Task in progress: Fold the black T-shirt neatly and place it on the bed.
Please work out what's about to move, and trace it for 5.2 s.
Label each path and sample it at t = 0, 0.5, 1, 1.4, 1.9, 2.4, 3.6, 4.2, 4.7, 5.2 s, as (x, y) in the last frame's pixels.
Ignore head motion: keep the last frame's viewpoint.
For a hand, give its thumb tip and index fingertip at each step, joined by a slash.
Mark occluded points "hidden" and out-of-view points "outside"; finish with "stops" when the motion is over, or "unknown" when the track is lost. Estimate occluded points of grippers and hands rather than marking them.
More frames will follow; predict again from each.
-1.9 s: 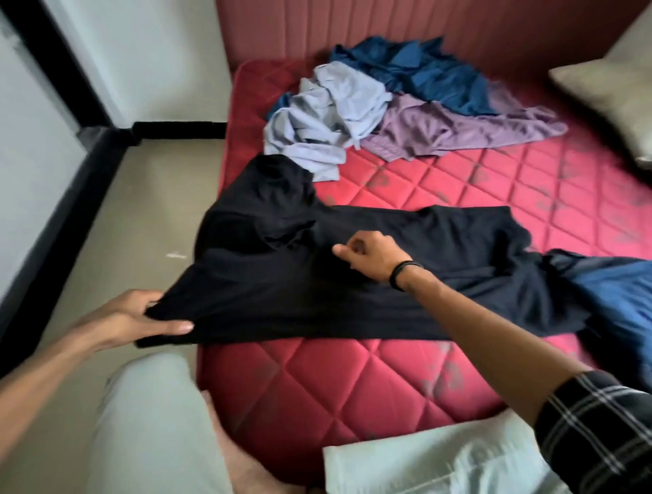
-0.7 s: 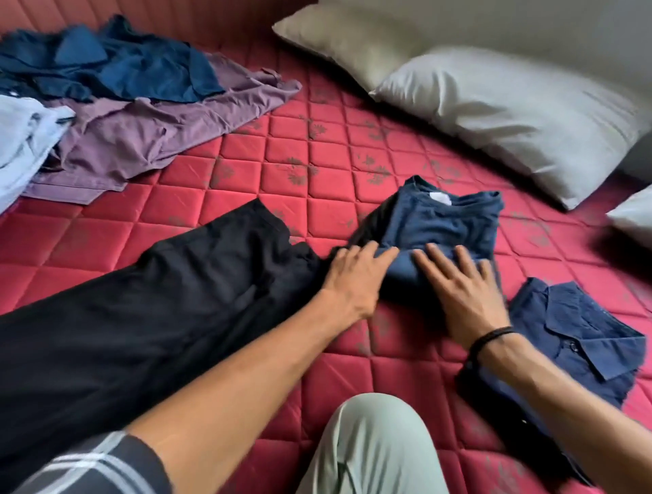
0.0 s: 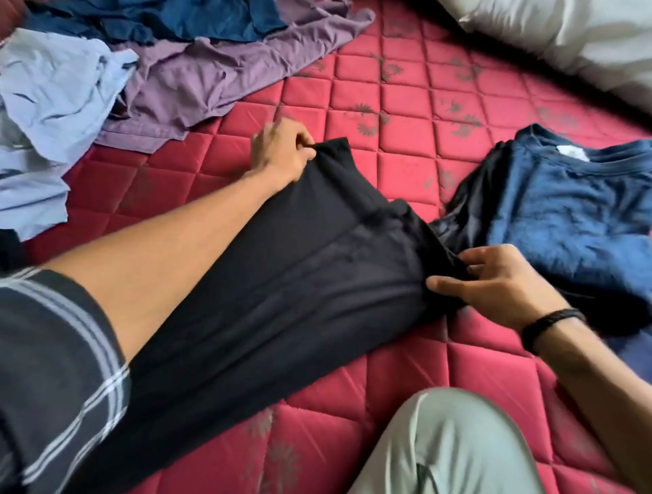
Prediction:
black T-shirt: (270, 306) (119, 353) (162, 364) (71, 409) (121, 339) (162, 341) (125, 407) (20, 434) (138, 389) (72, 444)
left hand: (312, 156)/(312, 151) (310, 307)/(299, 266) outside outside outside outside outside outside outside (223, 396)/(224, 346)
right hand: (416, 281)/(445, 285) (352, 281)/(345, 240) (41, 379)/outside (10, 342)/outside (4, 421)/(16, 396) (317, 183)/(305, 174) outside/(99, 422) outside outside (369, 292)/(431, 284)

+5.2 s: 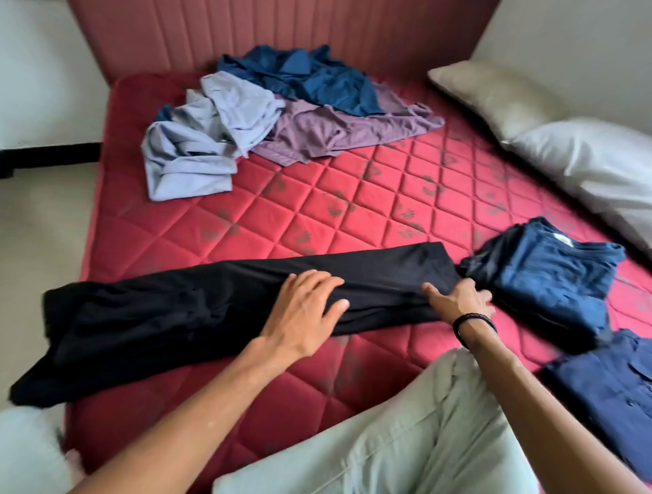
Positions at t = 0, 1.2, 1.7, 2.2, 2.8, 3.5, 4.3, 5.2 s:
black T-shirt: (250, 306) (196, 310) (313, 287) (206, 290) (220, 301) (215, 302) (244, 329) (257, 334)
left hand: (344, 302)/(338, 283) (262, 265)/(254, 260) (318, 269)/(324, 274) (173, 284)/(184, 275) (221, 301)/(208, 269) (182, 307)/(177, 308) (209, 319)/(191, 319) (200, 285)/(189, 290)
right hand: (423, 284)/(461, 294) (315, 289)/(338, 261) (395, 251)/(412, 247) (211, 306)/(217, 267) (227, 316)/(220, 279) (236, 295)/(249, 276) (255, 378)/(267, 333) (275, 268)/(284, 286)

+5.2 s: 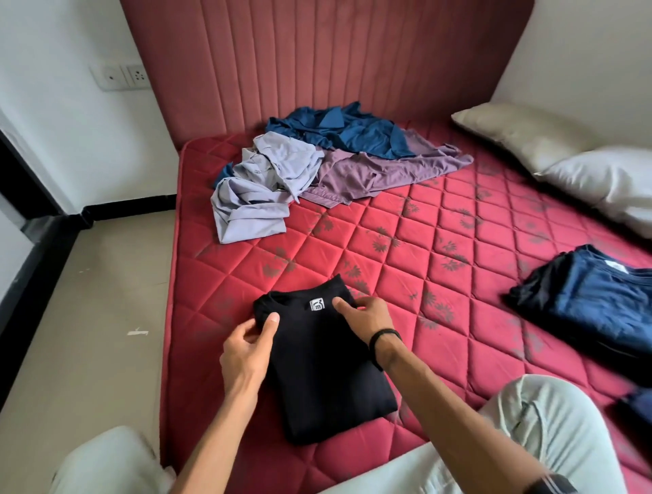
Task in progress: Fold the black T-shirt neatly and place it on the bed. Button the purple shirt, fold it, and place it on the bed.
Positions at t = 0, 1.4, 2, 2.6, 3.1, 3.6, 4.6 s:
black T-shirt: (324, 362) (632, 303) (589, 301) (584, 316) stops
light grey-blue shirt: (265, 183) (265, 183) (265, 183) (265, 183) (265, 183) (257, 179) (270, 203)
left hand: (272, 317)/(259, 321) outside/(636, 289) (602, 291)/(561, 279) (498, 309)/(485, 308) (267, 269)/(243, 255) (223, 238)/(220, 239) (235, 260)/(227, 260)
right hand: (334, 301)/(342, 318) outside (638, 291)/(645, 288) (550, 290)/(563, 249) (312, 258)/(307, 231) (257, 238)/(261, 232) (330, 207)/(329, 198)

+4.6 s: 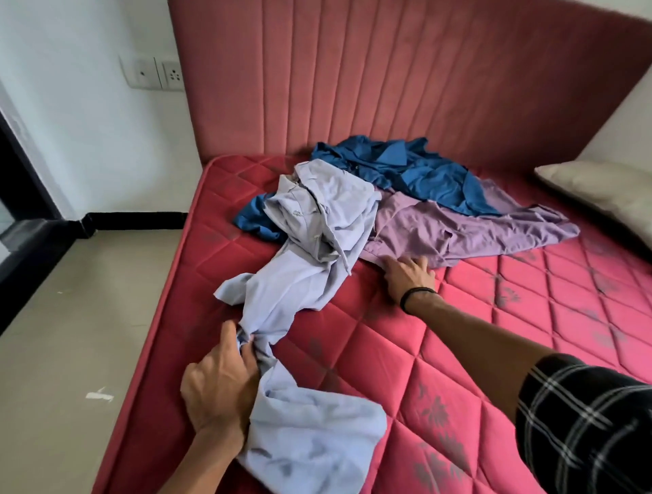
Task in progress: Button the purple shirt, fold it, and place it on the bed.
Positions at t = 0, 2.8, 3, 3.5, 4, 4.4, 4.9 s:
purple button-up shirt: (458, 230) hidden hidden outside hidden hidden hidden
light grey-blue shirt: (311, 265) (410, 277) (496, 289) (556, 306) (572, 303) stops
teal blue shirt: (407, 171) (572, 448) (626, 439) outside outside stops
right hand: (389, 273)/(387, 259) (458, 323)/(472, 300) (577, 335)/(589, 324) (605, 395)/(608, 345) unknown

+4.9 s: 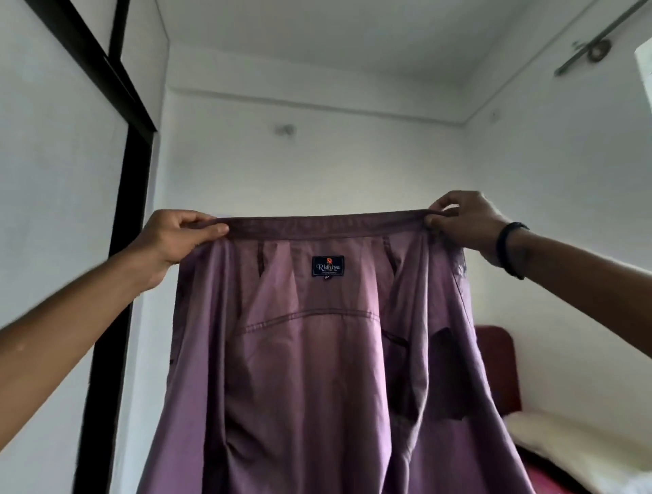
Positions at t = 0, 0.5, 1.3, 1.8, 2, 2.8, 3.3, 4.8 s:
purple button-up shirt: (326, 362) (338, 363) (330, 412) outside outside outside outside outside
left hand: (227, 230)/(222, 225) (222, 233)/(235, 219) (233, 304)/(232, 312) outside outside outside outside outside
right hand: (427, 219)/(430, 217) (446, 244)/(445, 231) (403, 309)/(395, 314) outside outside outside outside outside

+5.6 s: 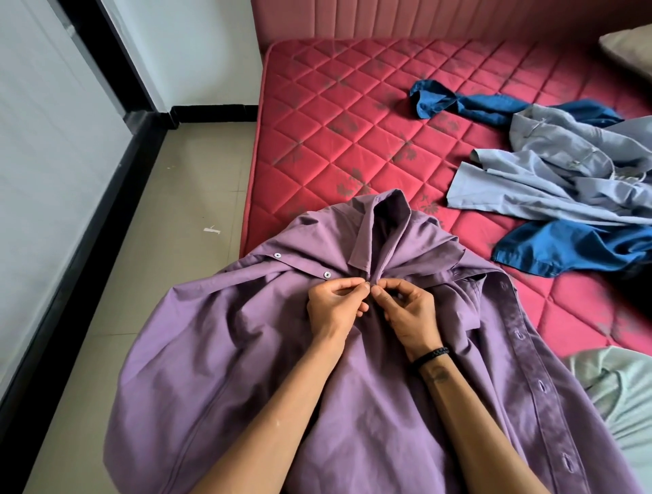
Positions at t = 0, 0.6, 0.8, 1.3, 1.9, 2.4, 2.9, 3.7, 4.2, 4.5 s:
purple button-up shirt: (367, 372) (365, 363) (366, 362) (362, 354) (373, 321) (409, 206) hidden hidden (409, 177) (369, 241)
left hand: (365, 287)/(364, 282) (376, 285)/(372, 282) (365, 280)/(368, 281) (363, 278)/(339, 244) (344, 227)/(354, 189) (307, 25)/(268, 38) unknown
right hand: (375, 289)/(375, 286) (373, 293)/(376, 288) (370, 291)/(375, 290) (375, 283)/(377, 288) (433, 241)/(426, 206) outside unknown

